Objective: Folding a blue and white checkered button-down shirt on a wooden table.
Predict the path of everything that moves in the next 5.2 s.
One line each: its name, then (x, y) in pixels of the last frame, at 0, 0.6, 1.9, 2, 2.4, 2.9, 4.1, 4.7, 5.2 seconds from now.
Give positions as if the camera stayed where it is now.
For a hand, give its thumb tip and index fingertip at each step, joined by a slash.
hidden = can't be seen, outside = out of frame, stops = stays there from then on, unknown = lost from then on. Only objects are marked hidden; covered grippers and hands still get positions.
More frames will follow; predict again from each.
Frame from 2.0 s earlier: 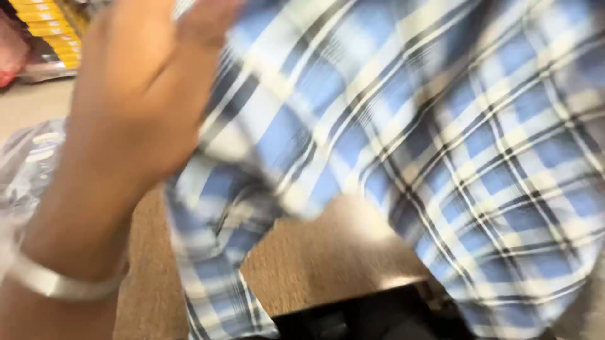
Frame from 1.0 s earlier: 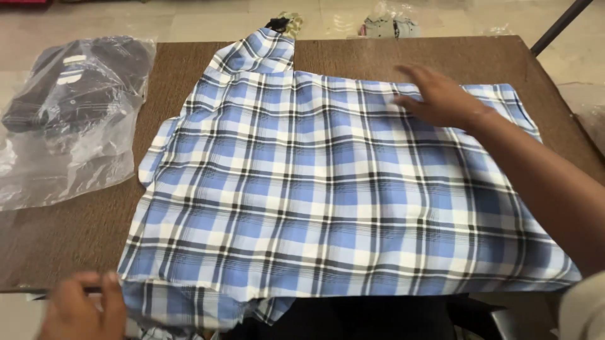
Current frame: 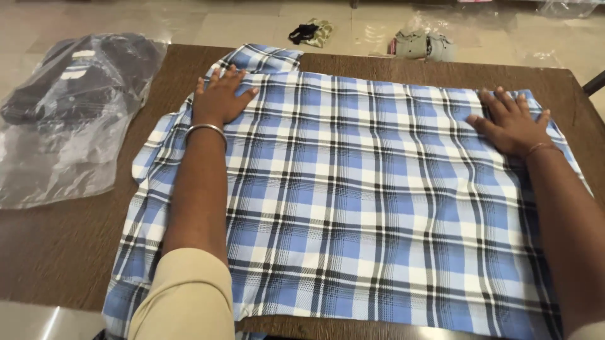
blue and white checkered shirt: (345, 194) (336, 181) (343, 148) (346, 148) (347, 140) (359, 133) (348, 146) stops
left hand: (256, 90)/(243, 68) (266, 77)/(244, 54) (293, 132)/(284, 106) (291, 133)/(283, 107) (287, 144)/(281, 113) (310, 161)/(296, 120) (209, 229)/(191, 178) (178, 290)/(145, 281) (169, 317)/(171, 311)
right hand: (471, 117)/(483, 90) (468, 98)/(481, 73) (420, 126)/(438, 105) (480, 131)/(500, 113) (533, 132)/(560, 107) (345, 178)/(361, 142) (529, 214)/(561, 187) unknown

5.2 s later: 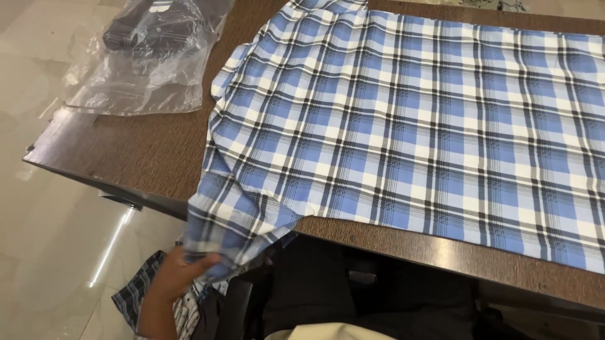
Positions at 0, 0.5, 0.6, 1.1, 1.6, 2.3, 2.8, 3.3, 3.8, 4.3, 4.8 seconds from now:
blue and white checkered shirt: (402, 123) (400, 126) (400, 129) (394, 129) (390, 130) (407, 127) stops
left hand: (211, 257)/(212, 252) (244, 210)/(229, 220) (245, 200)/(229, 209) (220, 206)/(201, 209) (235, 249)/(234, 241) (156, 187)/(161, 180) (296, 87)/(289, 51) (298, 77)/(292, 46) (298, 73)/(292, 46) (293, 77)/(284, 48) (297, 73)/(288, 46)

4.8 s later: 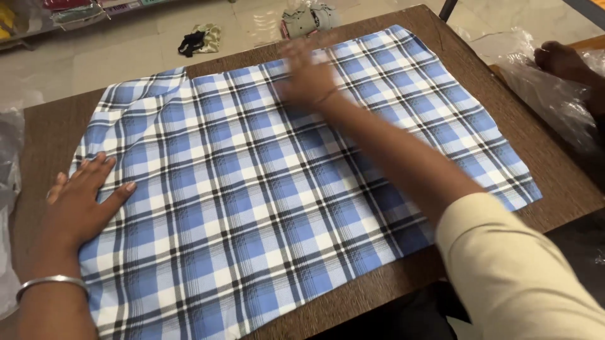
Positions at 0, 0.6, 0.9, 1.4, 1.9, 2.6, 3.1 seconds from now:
left hand: (132, 186)/(108, 160) (127, 189)/(102, 160) (129, 188)/(107, 159) (138, 196)/(120, 161) (140, 199)/(123, 163) (132, 193)/(120, 162) (129, 191)/(117, 165)
right hand: (272, 88)/(289, 52) (294, 113)/(299, 81) (389, 81)/(401, 54) (193, 181)/(205, 139) (358, 136)/(367, 104) (211, 212)/(223, 182) (365, 170)/(370, 134)

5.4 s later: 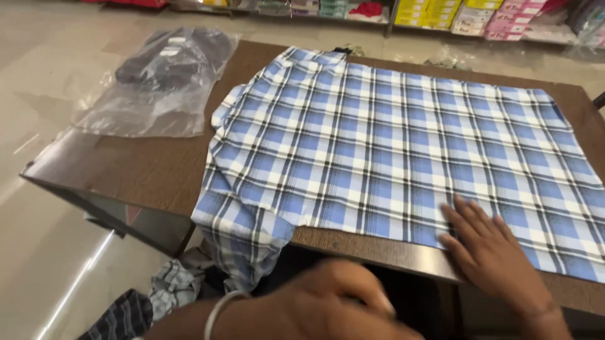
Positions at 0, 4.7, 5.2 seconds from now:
blue and white checkered shirt: (378, 151) (372, 196) (380, 173)
left hand: outside/(403, 338) (156, 284)/(162, 273) unknown

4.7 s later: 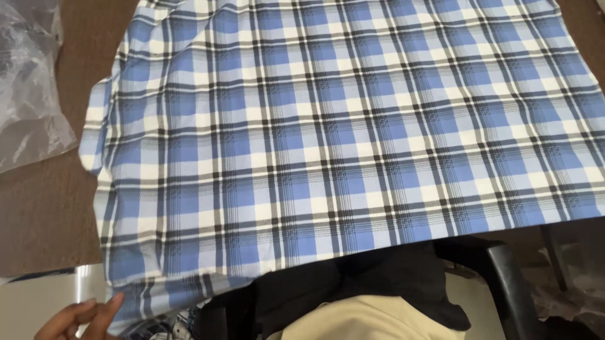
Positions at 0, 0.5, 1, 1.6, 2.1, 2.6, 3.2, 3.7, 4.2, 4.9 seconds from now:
blue and white checkered shirt: (321, 127) (322, 104) (322, 69) (317, 71) (320, 78) (316, 81) (314, 85) (325, 89) (328, 108) (312, 106)

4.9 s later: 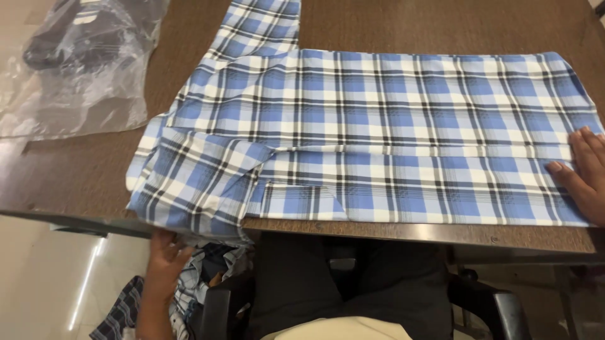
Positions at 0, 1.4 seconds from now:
blue and white checkered shirt: (345, 137) (319, 151)
left hand: (186, 245)/(166, 222) (234, 283)/(246, 249)
right hand: (552, 165)/(577, 144) (366, 309)/(353, 294)

